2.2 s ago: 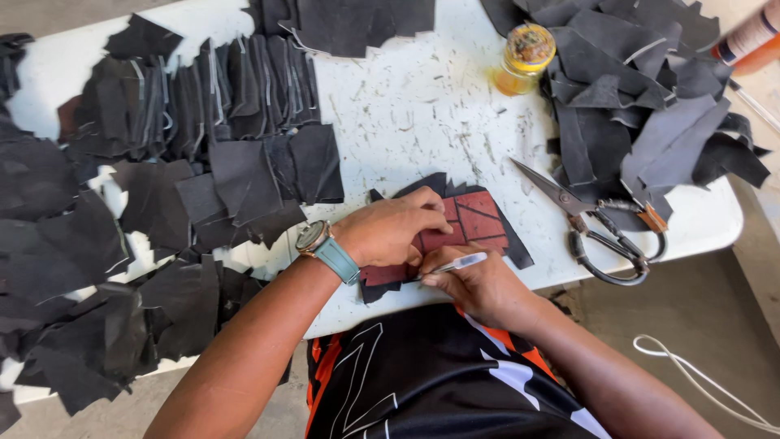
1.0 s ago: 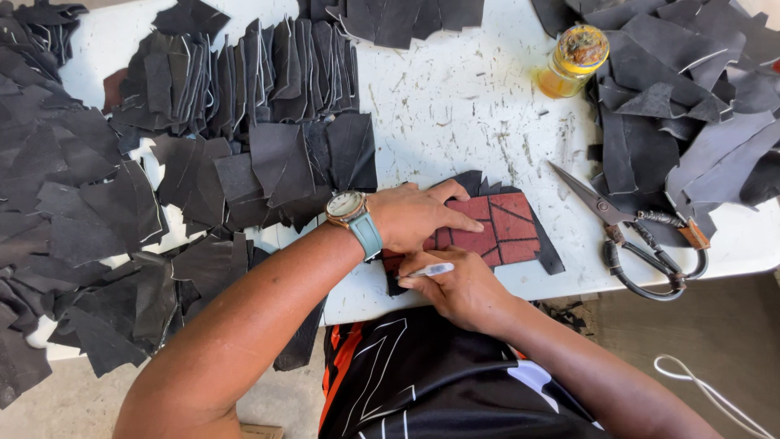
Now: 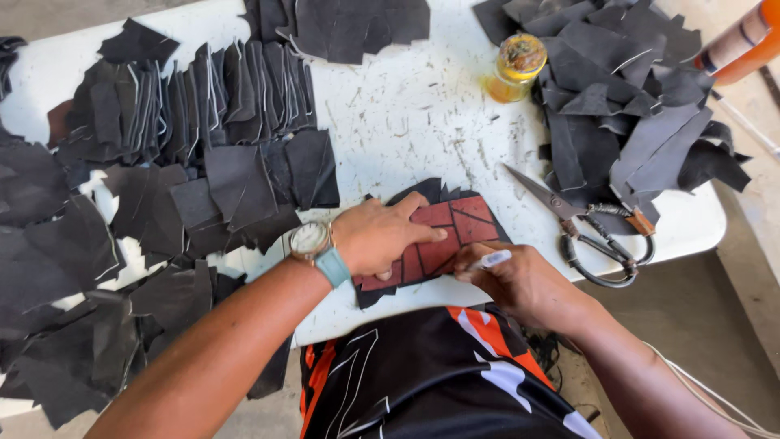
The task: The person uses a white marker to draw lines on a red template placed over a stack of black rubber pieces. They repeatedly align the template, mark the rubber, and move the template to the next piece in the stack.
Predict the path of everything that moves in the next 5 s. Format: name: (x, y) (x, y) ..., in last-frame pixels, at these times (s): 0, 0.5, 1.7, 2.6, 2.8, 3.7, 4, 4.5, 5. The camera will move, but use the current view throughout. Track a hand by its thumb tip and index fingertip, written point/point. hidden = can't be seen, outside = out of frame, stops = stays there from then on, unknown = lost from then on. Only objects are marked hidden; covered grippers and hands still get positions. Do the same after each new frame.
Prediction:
white marker pen: (485, 261) (404, 223) (372, 263) (372, 256) (372, 260) (374, 255) (475, 181) (418, 289) (444, 173)
red template with black lines: (433, 248) (463, 244) (447, 232) (445, 229) (444, 230) (450, 228) (437, 239) (437, 243) (419, 239)
left hand: (387, 264)/(444, 235) (474, 299)/(469, 275) (493, 296)/(473, 256) (492, 300)/(465, 246) (493, 292)/(461, 240) (496, 295)/(480, 256) (465, 287)/(465, 266) (391, 263)/(437, 243) (445, 279)/(443, 246)
right hand: (470, 275)/(462, 271) (391, 253)/(393, 248) (364, 282)/(369, 279) (363, 279)/(368, 277) (364, 279)/(370, 277) (368, 282)/(373, 279) (427, 206)/(421, 212) (386, 299)/(383, 288) (410, 210)/(404, 208)

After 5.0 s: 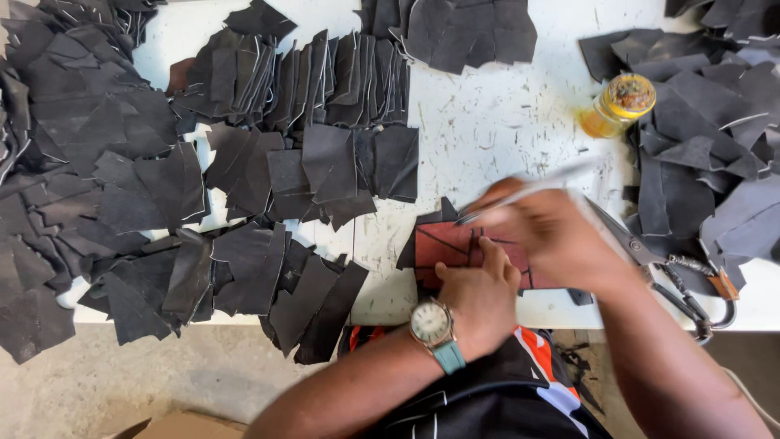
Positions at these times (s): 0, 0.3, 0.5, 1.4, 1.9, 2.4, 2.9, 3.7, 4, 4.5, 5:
white marker pen: (536, 189) (413, 226) (415, 226) (562, 185) (611, 199) (574, 223) (642, 187) (718, 98) (688, 141) (734, 151) outside
red template with black lines: (481, 250) (500, 241) (501, 242) (511, 248) (538, 239) (607, 266) (594, 230) hidden hidden hidden (650, 148)
wide black rubber patchwork piece: (481, 244) (481, 244) (481, 244) (481, 244) (481, 244) (481, 244) (481, 244) (515, 147) (518, 148) (543, 148) (584, 4)
left hand: (503, 295)/(504, 262) (525, 326)/(507, 286) (523, 323)/(507, 284) (524, 278)/(532, 254) (518, 270)/(544, 231) (500, 282)/(485, 225) (484, 222)/(468, 203) (392, 151)/(475, 132) (378, 154)/(483, 94) (450, 165)/(480, 147) (512, 30)/(481, 6)
right hand: (493, 219)/(486, 216) (404, 250)/(409, 245) (407, 251)/(417, 251) (531, 210)/(533, 209) (582, 218)/(582, 218) (590, 247)/(586, 215) (594, 207)/(590, 215) (646, 113)/(633, 123) (610, 175)/(609, 133) (644, 184)/(652, 150) outside

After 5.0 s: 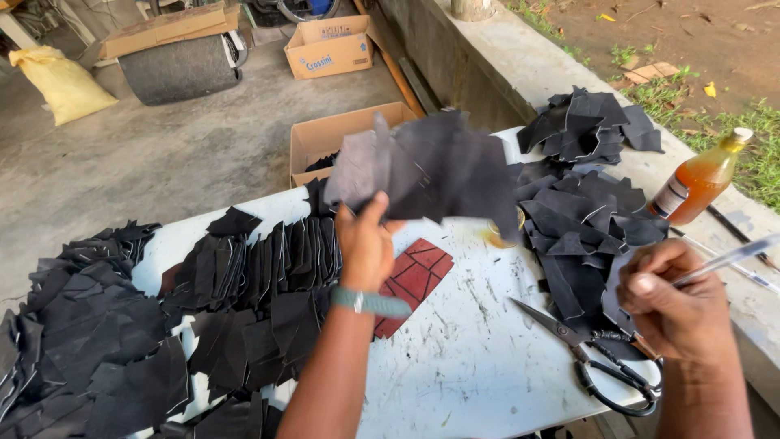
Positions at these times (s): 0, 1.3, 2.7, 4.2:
white marker pen: (725, 259) (415, 276) (332, 308) (327, 315)
wide black rubber patchwork piece: (420, 171) (380, 185) stops
squarish black rubber piece: (296, 323) (296, 323) (282, 311) (240, 325)
left hand: (381, 195)/(362, 183) (287, 325)/(280, 315) (326, 354)/(292, 312) (214, 329)/(217, 334)
right hand: (646, 281)/(650, 281) (438, 287)/(430, 273) (356, 332)/(347, 293) (348, 338)/(337, 300)

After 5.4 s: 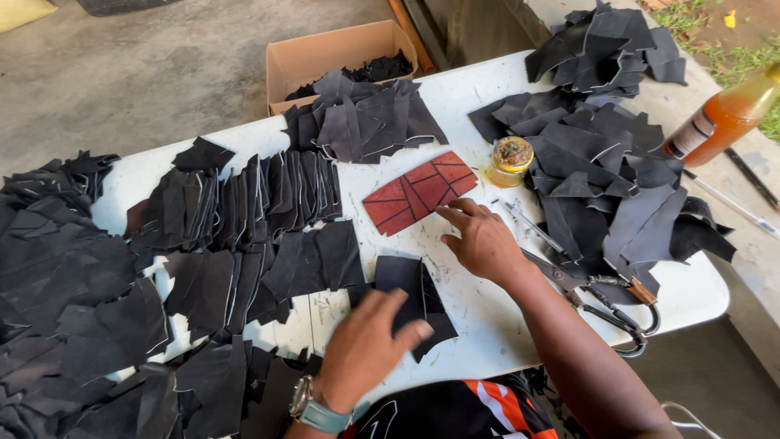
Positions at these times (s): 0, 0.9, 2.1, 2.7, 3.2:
red template with black lines: (419, 193) (419, 193) (395, 189) (424, 257) (412, 280)
squarish black rubber piece: (412, 299) (442, 296) (432, 311) stops
small black rubber piece: (363, 296) (423, 286) (385, 328) (369, 313) (350, 340)
left hand: (421, 334)/(396, 298) (409, 266)/(408, 258) (397, 320)/(374, 283) (401, 351)/(372, 281) (362, 290)/(345, 250)
right hand: (444, 237)/(441, 209) (444, 284)/(411, 277) (424, 205)/(450, 147) (472, 253)/(459, 239) (476, 266)/(462, 255)

